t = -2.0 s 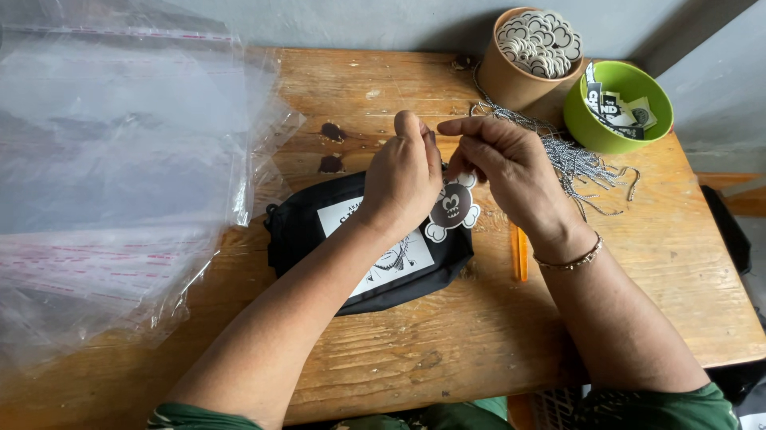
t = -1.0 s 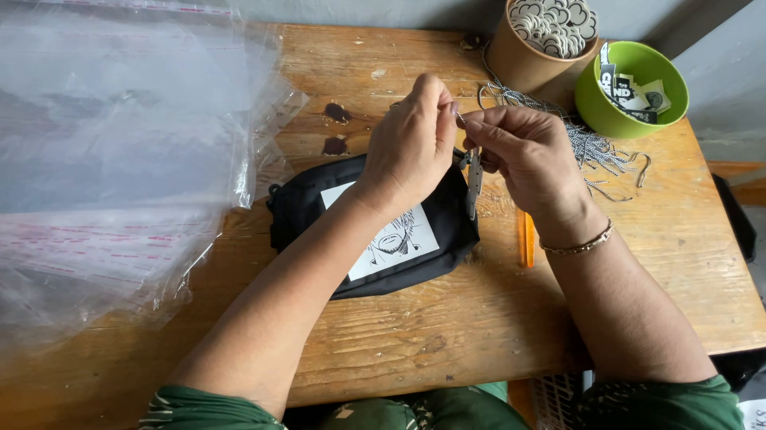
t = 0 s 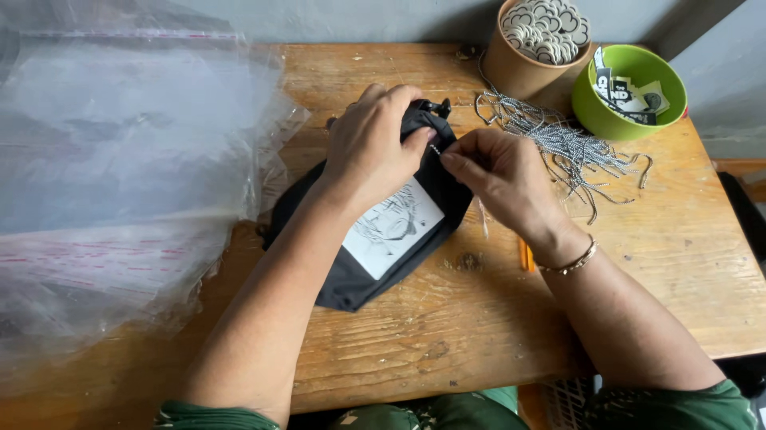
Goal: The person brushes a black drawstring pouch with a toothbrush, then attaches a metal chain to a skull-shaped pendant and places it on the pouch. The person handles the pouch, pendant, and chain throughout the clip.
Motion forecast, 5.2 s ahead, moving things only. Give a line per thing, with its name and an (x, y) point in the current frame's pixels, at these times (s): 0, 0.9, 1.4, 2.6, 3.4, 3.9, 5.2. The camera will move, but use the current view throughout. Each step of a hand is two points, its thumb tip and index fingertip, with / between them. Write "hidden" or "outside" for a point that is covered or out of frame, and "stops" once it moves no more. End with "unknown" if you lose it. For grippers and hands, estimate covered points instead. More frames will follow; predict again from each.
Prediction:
black pouch with white Shanks print: (373, 213) (378, 217) (383, 217) (387, 234) (387, 231) stops
skull-shaped pendant tag with chain: (481, 210) hidden hidden (472, 206) (469, 209) (467, 205) (466, 203)
left hand: (426, 133)/(419, 97) (405, 120)/(412, 112) (421, 121)/(415, 104) (419, 145)/(415, 142) (419, 144)/(408, 148) (411, 132)/(405, 119) (415, 137)/(418, 138)
right hand: (445, 160)/(447, 159) (435, 165)/(437, 166) (442, 157)/(443, 160) (401, 201)/(411, 203) (399, 201)/(406, 203) stops

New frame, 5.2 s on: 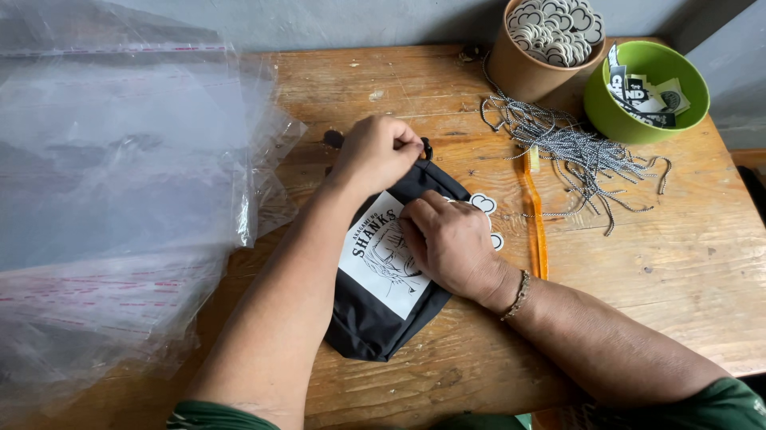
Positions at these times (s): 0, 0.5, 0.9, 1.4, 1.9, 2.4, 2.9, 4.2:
black pouch with white Shanks print: (391, 253) (403, 260) (406, 261) (408, 261) (406, 263) (408, 264) (409, 268) (413, 277)
skull-shaped pendant tag with chain: (475, 222) (490, 228) (486, 220) (484, 217) (476, 208) (468, 200) (492, 216) (506, 214)
left hand: (418, 149)/(420, 149) (424, 154)/(422, 151) (427, 156)/(423, 149) (423, 157)/(419, 154) (424, 163)/(416, 154) (435, 161)/(420, 162) (438, 160)/(415, 156) (457, 185)/(445, 192)
right hand: (403, 217)/(407, 219) (429, 160)/(435, 168) (439, 163)/(443, 166) (431, 163)/(435, 162) (429, 163)/(432, 163) (434, 158)/(435, 155) (444, 175)/(445, 176) (470, 163)/(469, 169)

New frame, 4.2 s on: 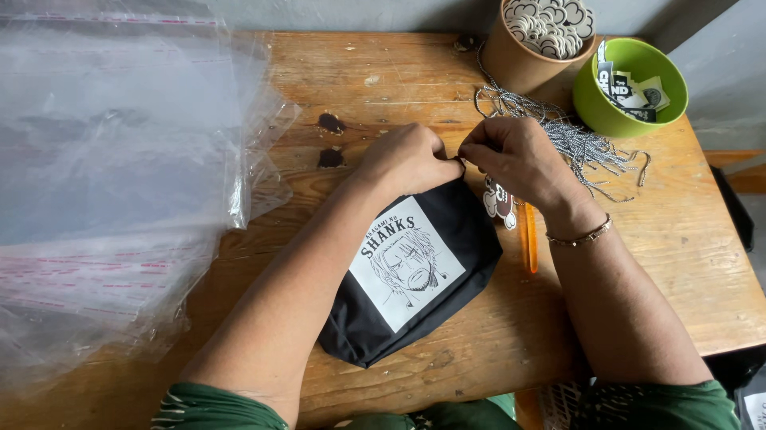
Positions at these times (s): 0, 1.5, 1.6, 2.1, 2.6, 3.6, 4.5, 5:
skull-shaped pendant tag with chain: (499, 201) (494, 201) (492, 202) (481, 195) (482, 198) (487, 208) (490, 204) (485, 200)
left hand: (455, 170)/(441, 178) (432, 157)/(433, 154) (426, 154)/(430, 154) (425, 162)/(429, 151) (427, 161)/(426, 144) (425, 159)/(419, 151) (434, 158)/(418, 144) (432, 154)/(434, 134)
right hand: (466, 150)/(464, 156) (443, 168)/(446, 161) (443, 165)/(441, 160) (443, 167)/(442, 165) (442, 166)/(442, 166) (448, 164)/(441, 160) (442, 164)/(439, 158) (441, 161)/(440, 154)

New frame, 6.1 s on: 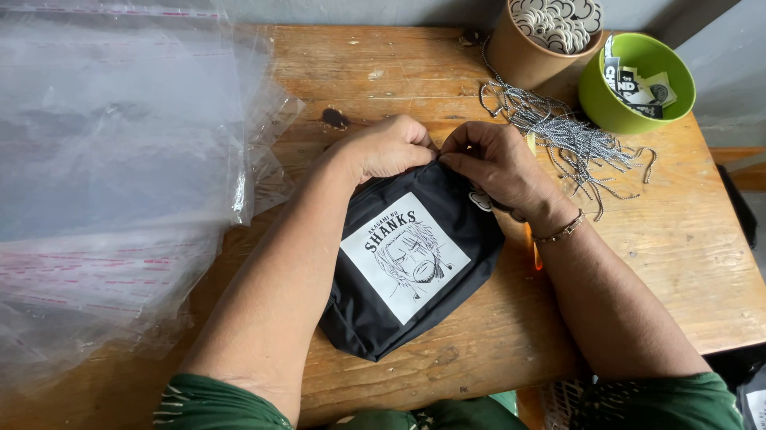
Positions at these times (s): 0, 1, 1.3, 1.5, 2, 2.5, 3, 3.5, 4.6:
skull-shaped pendant tag with chain: (492, 201) (476, 183) (478, 182) (480, 181) (479, 179) (482, 180) (477, 174) (469, 179) (453, 201)
left hand: (429, 161)/(428, 167) (458, 133)/(457, 142) (464, 125)/(464, 133) (467, 142)/(468, 124) (477, 159)/(473, 156) (469, 165)/(465, 154) (464, 145)/(460, 137) (449, 151)/(449, 145) (449, 154)/(445, 151)
right hand: (441, 160)/(440, 153) (454, 133)/(451, 136) (457, 140)/(458, 153) (465, 135)/(464, 150) (475, 133)/(468, 124) (494, 118)/(474, 109) (473, 160)/(460, 154) (463, 180)/(464, 148) (443, 185)/(453, 166)

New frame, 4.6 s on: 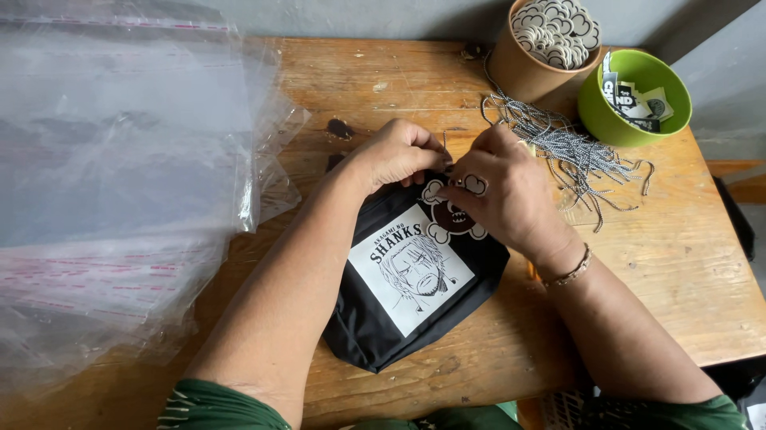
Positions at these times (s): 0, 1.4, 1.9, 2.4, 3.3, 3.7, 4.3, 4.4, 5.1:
skull-shaped pendant tag with chain: (455, 210) (474, 208) (469, 199) (471, 202) (480, 190) (480, 193) (488, 192) (489, 191) (480, 184)
left hand: (451, 164)/(447, 160) (454, 172)/(453, 163) (462, 146)/(464, 136) (463, 154)/(460, 142) (463, 133)/(462, 133) (483, 172)/(469, 147) (476, 188)/(453, 147) (475, 189)/(454, 152) (456, 159)/(454, 158)
right hand: (445, 194)/(455, 176) (461, 152)/(460, 158) (454, 153)/(453, 156) (463, 150)/(464, 155) (462, 149)/(464, 156) (474, 147)/(474, 151) (455, 158)/(461, 155) (457, 156)/(461, 154) (464, 160)/(469, 158)

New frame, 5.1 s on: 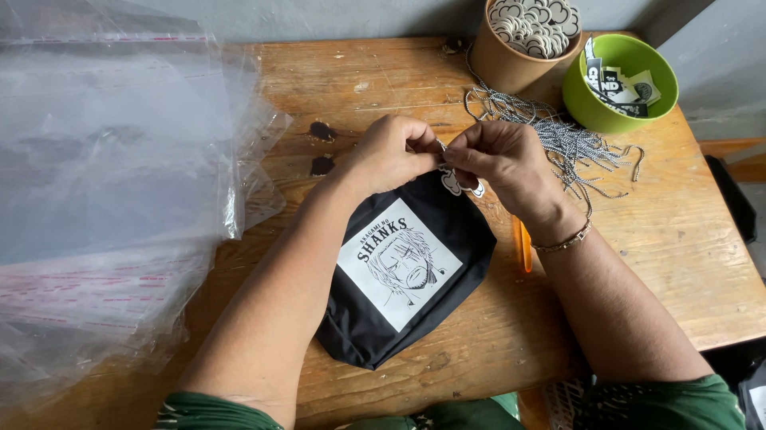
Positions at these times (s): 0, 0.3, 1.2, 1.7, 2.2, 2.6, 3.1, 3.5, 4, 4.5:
skull-shaped pendant tag with chain: (463, 180) (463, 178) (463, 183) (462, 178) (459, 172) (461, 179) (449, 175) (453, 167) (458, 176) (461, 174)
left hand: (438, 156)/(437, 155) (442, 163)/(440, 157) (444, 158)/(443, 150) (443, 139)/(443, 139) (439, 154)/(442, 138) (452, 169)/(451, 163) (439, 140)/(446, 136) (428, 123)/(442, 97) (459, 129)/(451, 137) (454, 138)/(457, 127)
right hand: (445, 157)/(450, 155) (453, 159)/(453, 154) (449, 146)/(449, 149) (455, 138)/(455, 143) (458, 138)/(450, 139) (463, 138)/(455, 131) (437, 153)/(436, 144) (446, 134)/(446, 142) (439, 140)/(440, 152) (456, 133)/(454, 142)

